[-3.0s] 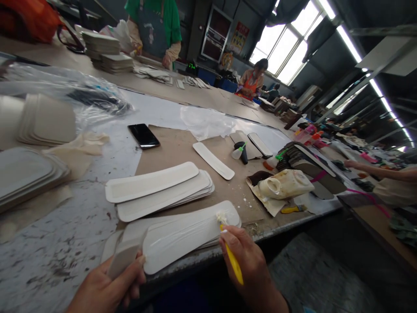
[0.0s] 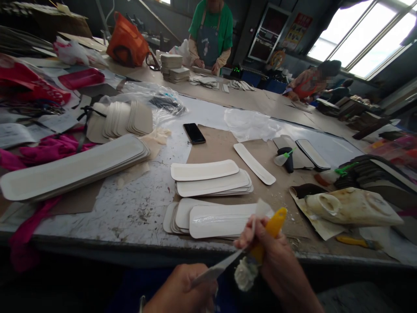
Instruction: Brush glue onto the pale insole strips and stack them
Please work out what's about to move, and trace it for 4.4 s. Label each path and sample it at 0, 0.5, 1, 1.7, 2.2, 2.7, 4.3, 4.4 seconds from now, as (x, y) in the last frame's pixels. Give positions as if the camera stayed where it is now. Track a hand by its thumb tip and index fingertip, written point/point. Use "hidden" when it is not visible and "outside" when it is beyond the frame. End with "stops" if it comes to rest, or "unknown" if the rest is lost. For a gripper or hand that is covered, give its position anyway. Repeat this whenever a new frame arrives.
yellow-handled glue brush: (262, 246) (226, 214) (210, 214) (272, 219) (269, 213) (266, 212) (291, 220) (293, 220)
bundle of narrow pale strips: (208, 275) (178, 227) (179, 222) (182, 220) (185, 219) (183, 218) hidden (178, 218)
narrow thin pale strip: (251, 235) (228, 230) (230, 229) (232, 222) (232, 221) (231, 219) (227, 224) (231, 224)
left hand: (220, 280)/(210, 300) (194, 222)/(185, 241) (196, 216)/(186, 238) (200, 220)/(184, 233) (199, 220)/(187, 238) (199, 219)/(188, 240) unknown
right hand: (260, 221)/(255, 229) (213, 222)/(225, 229) (207, 218)/(212, 221) (261, 220)/(264, 224) (270, 212)/(272, 217) (269, 212)/(270, 217) (281, 212)/(283, 222) (282, 213)/(281, 223)

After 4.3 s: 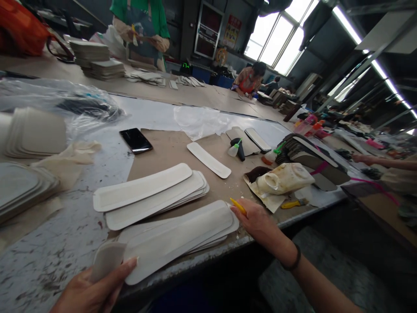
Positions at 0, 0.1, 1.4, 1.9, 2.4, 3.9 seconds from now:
yellow-handled glue brush: (242, 210) (242, 210) (238, 234) (228, 217) (209, 178) (193, 234)
bundle of narrow pale strips: hidden (102, 268) hidden (53, 289) (62, 219) (118, 270)
pale rounded insole strip: (180, 240) (179, 242) (165, 257) (162, 228) (146, 189) (142, 194)
narrow thin pale strip: (180, 240) (179, 242) (166, 256) (163, 228) (147, 189) (142, 194)
right hand: (232, 205)/(236, 214) (232, 207)/(234, 216) (218, 220)/(227, 235) (209, 202)/(222, 218) (191, 168)/(201, 182) (179, 228)/(186, 231)

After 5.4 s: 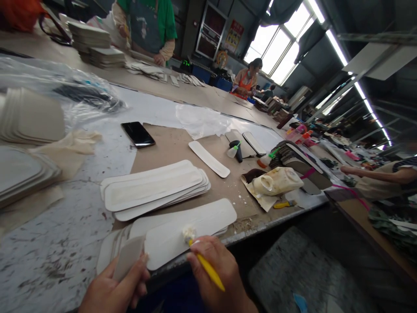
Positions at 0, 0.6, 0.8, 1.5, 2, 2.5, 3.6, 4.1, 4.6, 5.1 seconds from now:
yellow-handled glue brush: (203, 259) (197, 251) (234, 230) (210, 239) (236, 221) (252, 229) (201, 255) (195, 225) (162, 227) (153, 242)
bundle of narrow pale strips: (128, 260) (130, 261) (131, 261) (129, 263) (130, 261) (118, 269) (155, 287) (122, 283) (120, 272) (110, 283)
narrow thin pale strip: hidden hidden hidden hidden hidden hidden (183, 255) (201, 253) (195, 240) (191, 236)
left hand: (151, 252)/(145, 274) (152, 249)/(146, 274) (153, 249)/(147, 274) (152, 250)/(146, 271) (152, 249)/(147, 273) (143, 252)/(137, 262) (180, 273)/(181, 279) (148, 261)/(141, 279) (143, 253)/(135, 280) (141, 263)/(136, 286)
right hand: (196, 255)/(190, 251) (193, 245)/(188, 248) (226, 226)/(221, 227) (203, 237)/(199, 239) (229, 216)/(225, 217) (239, 223)/(238, 219) (181, 243)/(185, 249) (179, 232)/(191, 239) (157, 236)/(168, 232) (151, 248)/(161, 240)

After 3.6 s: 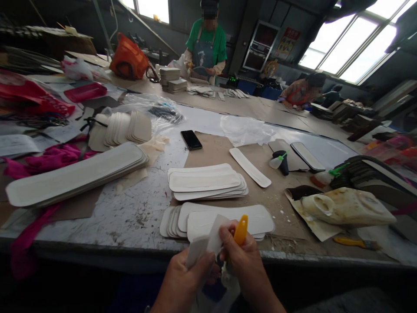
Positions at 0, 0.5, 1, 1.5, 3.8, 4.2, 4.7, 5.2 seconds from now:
yellow-handled glue brush: (236, 245) (231, 218) (202, 215) (195, 225) (289, 239) (284, 244) (275, 242) (253, 181)
bundle of narrow pale strips: (197, 254) (174, 243) (173, 236) (169, 239) (172, 244) (159, 250) (157, 242) (152, 175)
pale rounded insole strip: (231, 223) (231, 223) (231, 223) (231, 223) (227, 237) (223, 237) (218, 234) (200, 179)
narrow thin pale strip: (220, 239) (237, 246) (231, 239) (227, 234) (225, 238) (223, 238) (218, 236) (199, 180)
left hand: (217, 250)/(216, 260) (192, 235)/(185, 248) (188, 228)/(182, 247) (188, 233)/(183, 250) (192, 243)/(179, 271) (182, 237)/(170, 252) (180, 230)/(169, 247) (170, 176)/(163, 186)
right hand: (220, 227)/(221, 237) (218, 220)/(227, 230) (198, 220)/(206, 221) (193, 228)/(201, 226) (268, 224)/(280, 239) (262, 229)/(273, 243) (260, 221)/(264, 237) (240, 166)/(244, 176)

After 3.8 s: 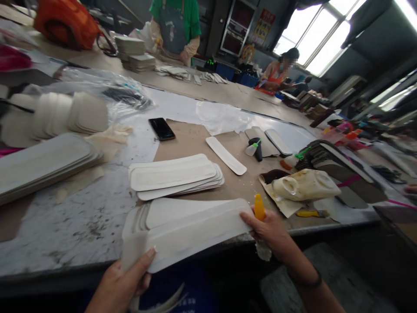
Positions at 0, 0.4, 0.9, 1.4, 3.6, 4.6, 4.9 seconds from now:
yellow-handled glue brush: (261, 224) (256, 230) (247, 231) (228, 171) (303, 181) (288, 198) (281, 205)
bundle of narrow pale strips: (134, 255) (115, 266) (109, 259) (101, 176) hidden (139, 221) (136, 228)
pale rounded insole strip: (201, 233) (196, 234) (190, 233) (170, 174) stops
narrow thin pale strip: (201, 233) (198, 233) (192, 233) (170, 175) stops
left hand: (160, 249)/(144, 283) (145, 245)/(133, 263) (139, 239)/(129, 259) (128, 175)/(120, 188) unknown
right hand: (242, 213)/(253, 225) (236, 219)/(246, 230) (233, 212)/(238, 227) (214, 156)/(219, 167) (295, 181)/(296, 182) unknown

